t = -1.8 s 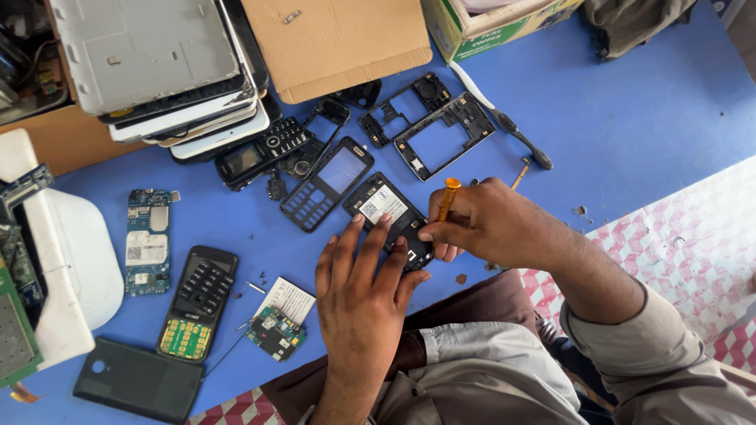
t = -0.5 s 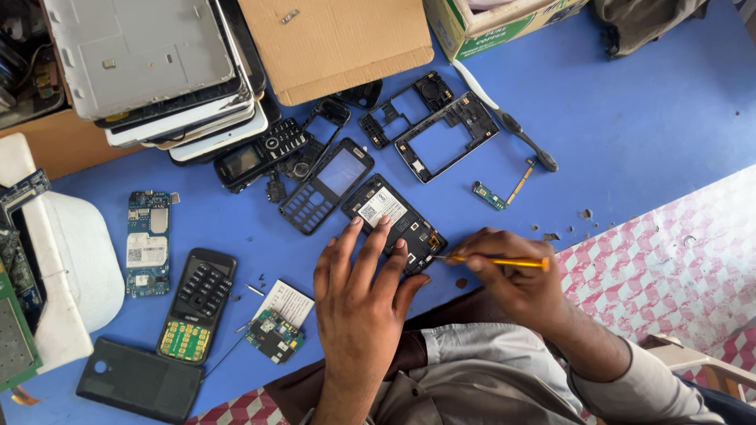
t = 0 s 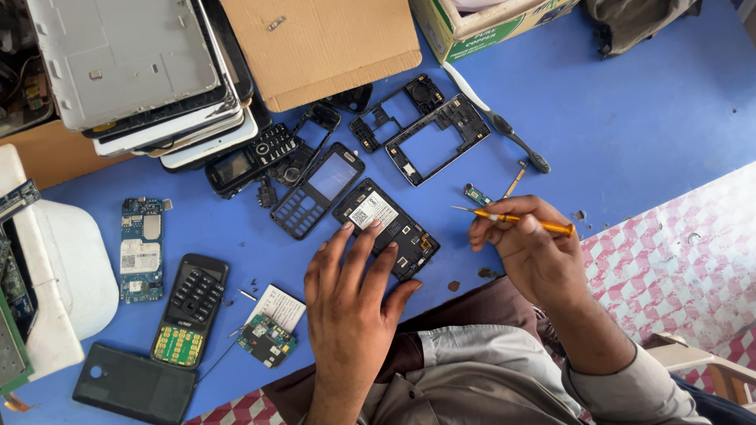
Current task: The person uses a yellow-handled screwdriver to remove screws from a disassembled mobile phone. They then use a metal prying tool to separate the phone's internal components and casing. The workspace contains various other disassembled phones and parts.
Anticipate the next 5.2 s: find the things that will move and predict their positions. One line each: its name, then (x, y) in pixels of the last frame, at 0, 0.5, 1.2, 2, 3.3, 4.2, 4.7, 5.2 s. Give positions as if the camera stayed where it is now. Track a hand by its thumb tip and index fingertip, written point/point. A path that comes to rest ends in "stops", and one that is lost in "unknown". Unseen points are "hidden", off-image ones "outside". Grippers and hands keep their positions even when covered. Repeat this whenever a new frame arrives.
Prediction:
yellow-handled screwdriver: (515, 220) (483, 267) (484, 255) (458, 247) (474, 256) (484, 284) (488, 283) (472, 277)
right hand: (528, 223)/(497, 216) (467, 285)/(461, 265) (461, 255)/(466, 251) (432, 261)/(443, 252) (444, 258)/(452, 255) (447, 279)/(455, 272) (452, 275)/(458, 270) (439, 273)/(439, 263)

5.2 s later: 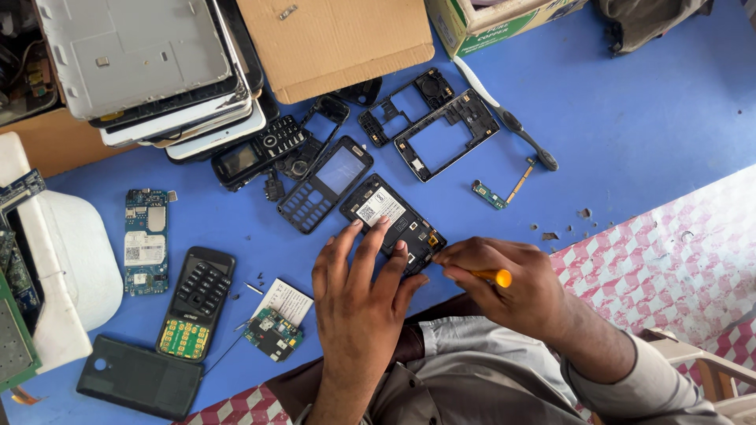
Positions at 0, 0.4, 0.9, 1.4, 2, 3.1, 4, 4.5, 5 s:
yellow-handled screwdriver: (482, 274) (456, 236) (471, 261) (485, 316) (490, 251) (456, 217) (473, 203) (467, 207) (447, 214)
black smartphone body with white label and cracked screen: (393, 224) (392, 225) (391, 226) (386, 225) (392, 233) (395, 248) (373, 260) (369, 264) (374, 248)
left hand: (429, 279)/(401, 248) (429, 280)/(399, 249) (426, 278)/(398, 250) (422, 276)/(397, 247) (436, 289)/(402, 252) (408, 276)/(381, 257) (361, 279)/(357, 276) (352, 273)/(354, 270) (359, 256)/(349, 237)
right hand: (449, 270)/(448, 260) (433, 258)/(434, 249) (437, 271)/(439, 258) (436, 295)/(445, 283) (475, 256)/(466, 237) (431, 257)/(435, 237) (454, 226)/(446, 222) (460, 226)/(439, 209) (510, 272)/(433, 225)

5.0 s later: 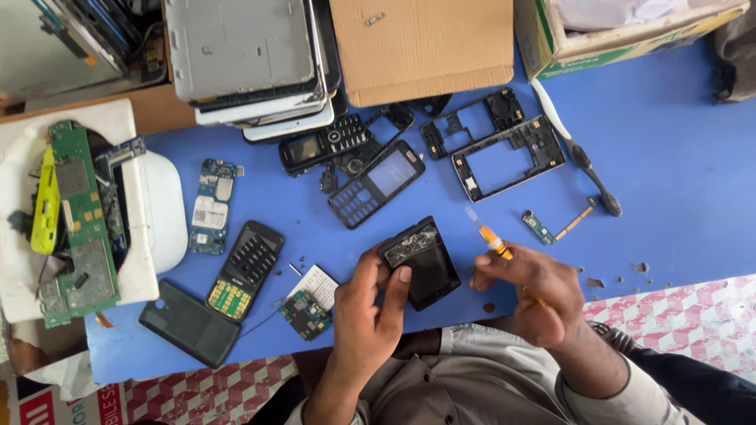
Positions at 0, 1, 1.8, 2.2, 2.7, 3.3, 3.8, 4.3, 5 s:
yellow-handled screwdriver: (503, 253) (481, 266) (467, 276) (464, 271) (460, 266) (482, 253) (467, 260) (477, 279) (455, 262)
black smartphone body with white label and cracked screen: (421, 263) (433, 275) (433, 278) (426, 282) stops
right hand: (556, 332)/(485, 257) (467, 277)/(486, 250) (448, 278)/(458, 250) (441, 275)/(443, 252) (430, 274)/(454, 243) (472, 254)/(524, 223) (460, 266)/(487, 235) (465, 292)/(448, 265) (446, 269)/(470, 252)

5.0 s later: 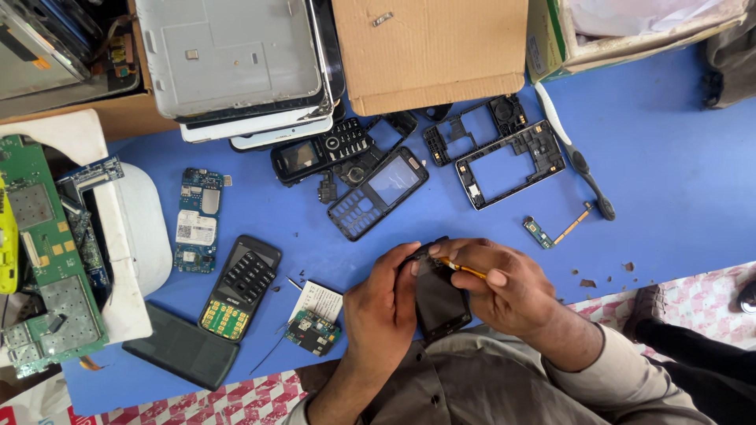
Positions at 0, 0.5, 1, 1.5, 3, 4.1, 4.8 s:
yellow-handled screwdriver: (469, 270) (467, 269) (566, 251) (581, 233) (556, 229) (521, 271) (522, 270)
black smartphone body with white label and cracked screen: (436, 290) (433, 289) (433, 281) (458, 296) (441, 275) (428, 263) (429, 264)
left hand: (410, 264)/(411, 243) (407, 262)/(406, 242) (405, 263)/(401, 242) (457, 335)/(450, 333) (487, 301)/(445, 233) (456, 286)/(426, 240) (456, 288)/(430, 242)
right hand: (456, 273)/(491, 265) (458, 278)/(487, 265) (582, 249)/(624, 227) (602, 230)/(630, 206) (545, 231)/(606, 178) (502, 264)/(551, 241) (503, 262)/(539, 255)

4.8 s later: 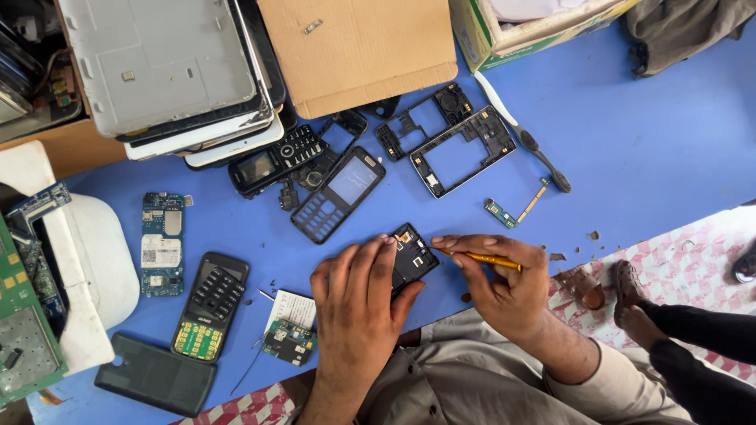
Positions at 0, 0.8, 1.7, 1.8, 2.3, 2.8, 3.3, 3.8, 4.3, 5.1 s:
yellow-handled screwdriver: (480, 257) (477, 253) (480, 261) (475, 270) hidden hidden hidden (464, 202) (470, 223) hidden
right hand: (463, 253)/(491, 240) (455, 249)/(477, 233) (454, 255)/(456, 248) (452, 261)/(459, 254) (443, 257)/(444, 265) (429, 245)/(421, 233) (418, 250)/(417, 228) (439, 214)/(462, 176) (445, 225)/(483, 196) (412, 240)/(431, 222)

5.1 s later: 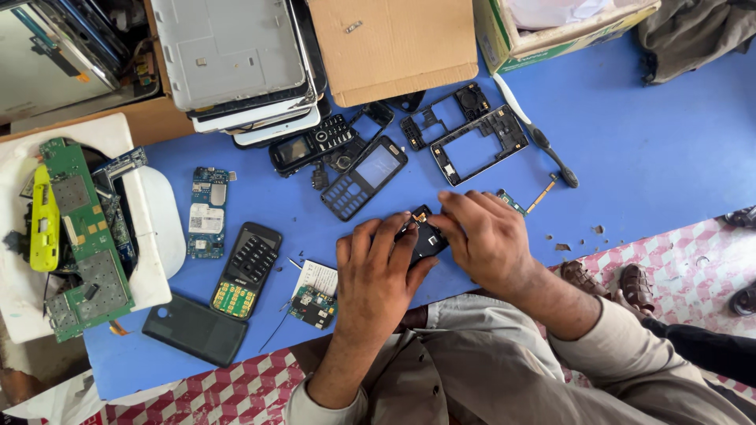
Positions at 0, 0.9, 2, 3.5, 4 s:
yellow-handled screwdriver: hidden (486, 197) hidden hidden (468, 172)
right hand: (430, 217)/(448, 196) (461, 196)/(493, 160) (456, 237)/(451, 230) (449, 237)/(426, 205) (454, 193)/(463, 147)

